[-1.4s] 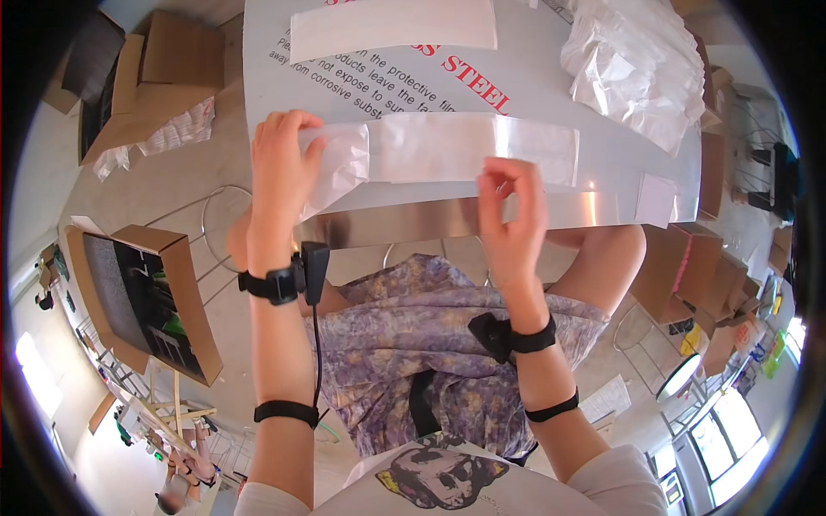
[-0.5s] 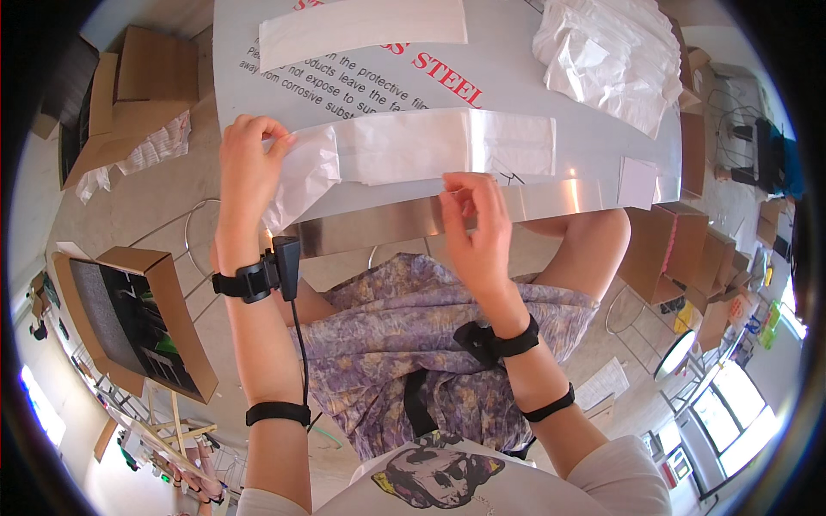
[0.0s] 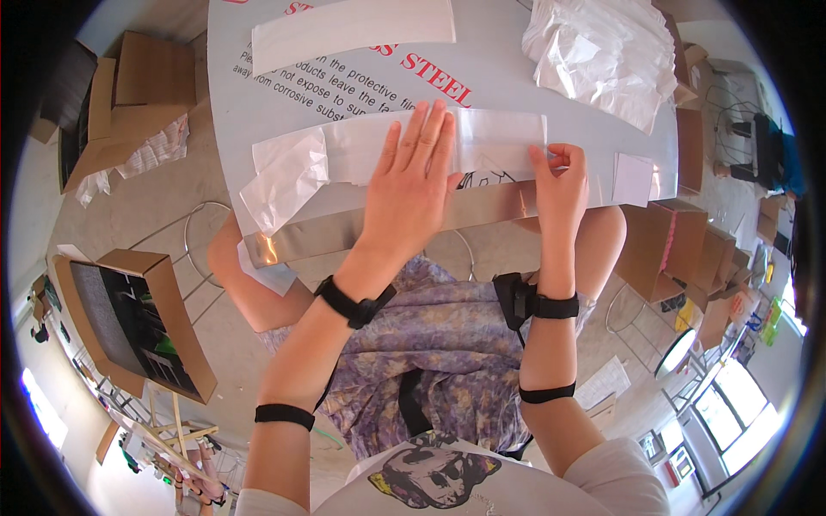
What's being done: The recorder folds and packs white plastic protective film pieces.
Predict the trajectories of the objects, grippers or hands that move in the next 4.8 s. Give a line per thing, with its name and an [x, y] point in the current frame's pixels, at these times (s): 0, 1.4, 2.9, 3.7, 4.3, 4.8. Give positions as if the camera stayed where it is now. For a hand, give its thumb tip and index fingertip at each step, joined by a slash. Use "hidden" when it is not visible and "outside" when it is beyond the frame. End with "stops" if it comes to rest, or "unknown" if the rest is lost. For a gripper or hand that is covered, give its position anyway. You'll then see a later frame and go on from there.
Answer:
white plastic film strip: [503, 141] [424, 140] [409, 147] [408, 144] [426, 142] [418, 134]
left hand: [452, 170]/[445, 115] [396, 139]/[381, 117] [374, 148]/[352, 117] [394, 186]/[376, 89] [429, 173]/[420, 109] [416, 164]/[404, 113]
right hand: [536, 152]/[551, 150] [499, 144]/[518, 113] [496, 126]/[484, 86] [501, 120]/[485, 78] [494, 115]/[470, 74] [504, 105]/[469, 76]

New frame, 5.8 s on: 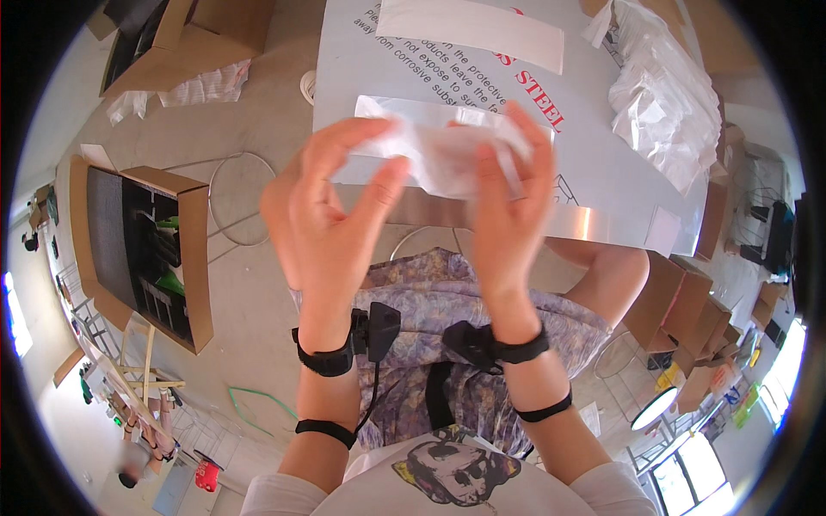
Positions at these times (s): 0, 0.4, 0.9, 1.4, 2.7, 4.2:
white plastic film strip: [445, 155] [518, 151] [524, 153] [517, 152] [535, 156] [521, 152]
left hand: [414, 181]/[398, 150] [419, 167]/[416, 134] [414, 158]/[435, 139] [414, 161]/[426, 147] [418, 107]/[444, 83] [495, 122]/[500, 117]
right hand: [479, 157]/[514, 110] [619, 166]/[626, 143] [607, 162]/[610, 143] [597, 161]/[608, 143] [471, 103]/[492, 73] [510, 140]/[550, 117]

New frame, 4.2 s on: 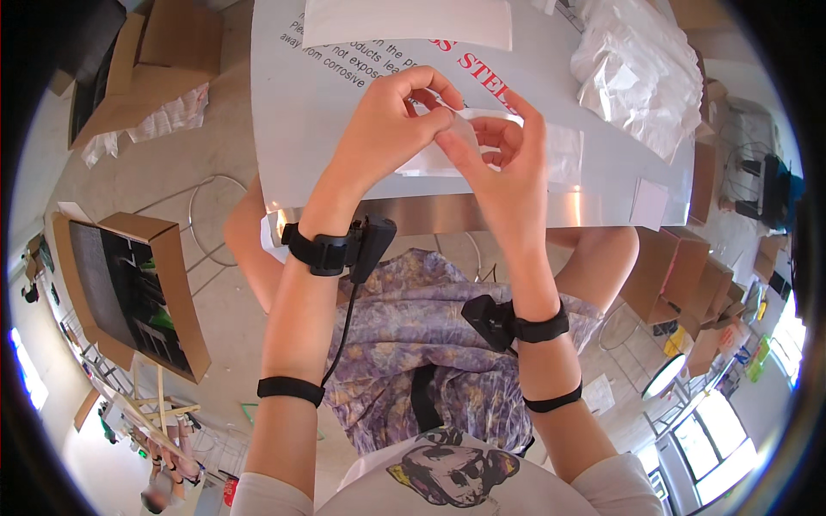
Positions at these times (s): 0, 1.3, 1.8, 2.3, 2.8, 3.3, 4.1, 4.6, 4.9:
white plastic film strip: [471, 142] [487, 135] [487, 138] [479, 135] [485, 138] [466, 137] stops
left hand: [442, 111]/[448, 104] [399, 145]/[388, 98] [398, 145]/[412, 116] [408, 146]/[406, 103] [426, 176]/[410, 91] [418, 162]/[418, 110] [457, 168]/[441, 113] [393, 142]/[379, 126] [398, 140]/[386, 123]
right hand: [458, 130]/[504, 96] [492, 147]/[532, 117] [494, 148]/[540, 110] [497, 135]/[537, 93] [530, 137]/[519, 85] [534, 112]/[505, 85] [535, 108]/[497, 83] [574, 117]/[528, 82] [565, 120]/[521, 87]

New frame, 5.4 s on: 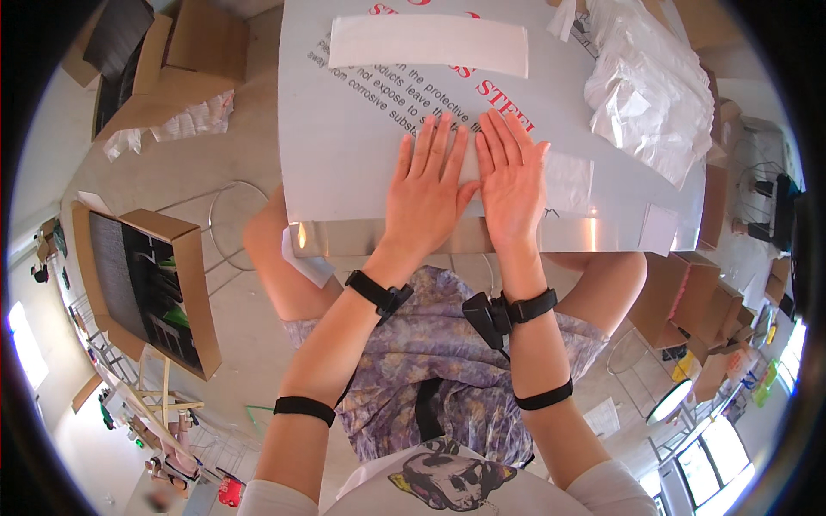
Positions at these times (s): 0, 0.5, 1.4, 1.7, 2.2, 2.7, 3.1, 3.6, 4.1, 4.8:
white plastic film strip: [558, 181] [512, 179] stops
white plastic film strip: [430, 41] [425, 44] [338, 175] [317, 288] [318, 342] [326, 362] [350, 369] [423, 387] [420, 381] [397, 130]
left hand: [473, 184]/[463, 130] [341, 56]/[315, 56] [287, 241]/[279, 225] [283, 337]/[277, 320] [283, 386]/[283, 366] [300, 396]/[291, 364] [380, 401]/[363, 395] [403, 420]/[405, 414] [396, 412]/[399, 400] [350, 172]/[361, 170]
right hand: [549, 144]/[507, 114] [593, 202]/[553, 155] outside outside outside [349, 319]/[360, 304] [382, 411]/[384, 401] [420, 434]/[423, 413] [437, 409]/[432, 401] [470, 181]/[457, 159]

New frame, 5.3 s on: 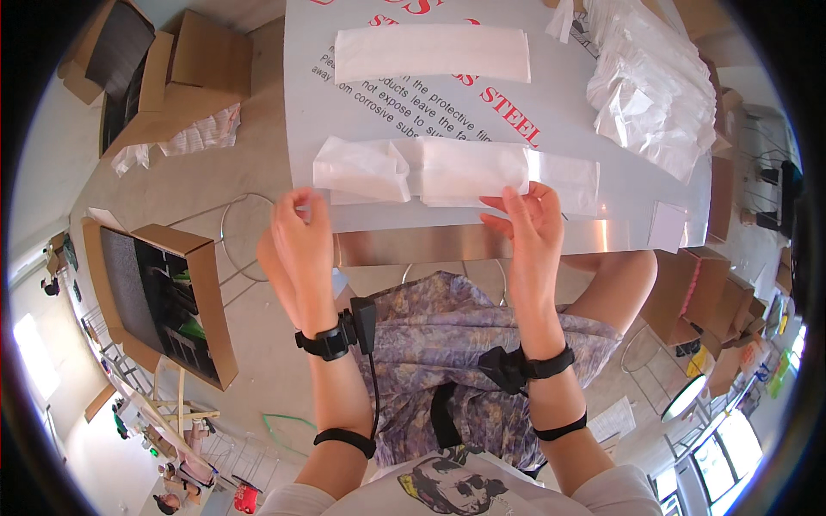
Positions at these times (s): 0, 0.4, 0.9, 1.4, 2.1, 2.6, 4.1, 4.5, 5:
left hand: [318, 190]/[306, 192] [341, 171]/[322, 177] [335, 182]/[321, 180] [331, 180]/[316, 178] [333, 177]/[317, 173] [334, 177]/[318, 173] [334, 186]/[318, 179] [332, 187]/[317, 179] [374, 190]/[356, 151]
right hand: [510, 187]/[511, 182] [516, 178]/[515, 185] [515, 196]/[539, 189] [513, 202]/[538, 194] [516, 208]/[548, 188] [518, 215]/[550, 192] [518, 234]/[524, 221] [520, 172]/[506, 155] [526, 145]/[498, 129]

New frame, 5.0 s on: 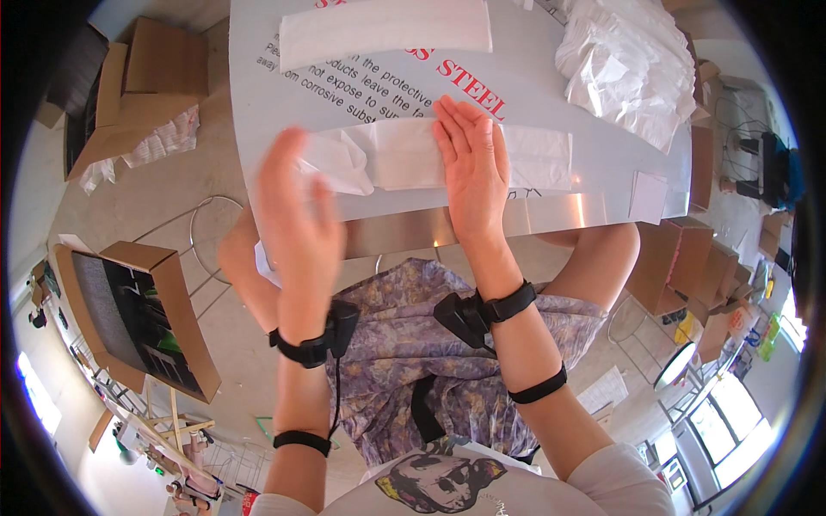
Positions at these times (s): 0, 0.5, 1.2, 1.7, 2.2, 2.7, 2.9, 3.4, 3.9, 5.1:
white plastic film strip: [538, 157] [538, 157] [548, 158] [556, 161] [581, 161] [547, 155] [558, 161] [550, 160] [464, 151] [425, 133]
white plastic film strip: [385, 155] [339, 158] [379, 155] stops
left hand: [324, 182]/[300, 142] [449, 191]/[434, 106] [496, 200]/[480, 127] [499, 204]/[478, 130] [502, 202]/[484, 131] [492, 172]/[480, 122] [488, 169]/[483, 123] [481, 161]/[471, 114] [427, 140]/[419, 136] [391, 168]/[371, 124]
right hand: [489, 119]/[457, 103] [564, 168]/[585, 162] [562, 164]/[572, 171] [572, 165]/[574, 171] [560, 152]/[573, 148] [556, 152]/[571, 141] [559, 154]/[575, 144] [531, 157]/[551, 142] [452, 193]/[486, 149] [544, 149]/[529, 94]

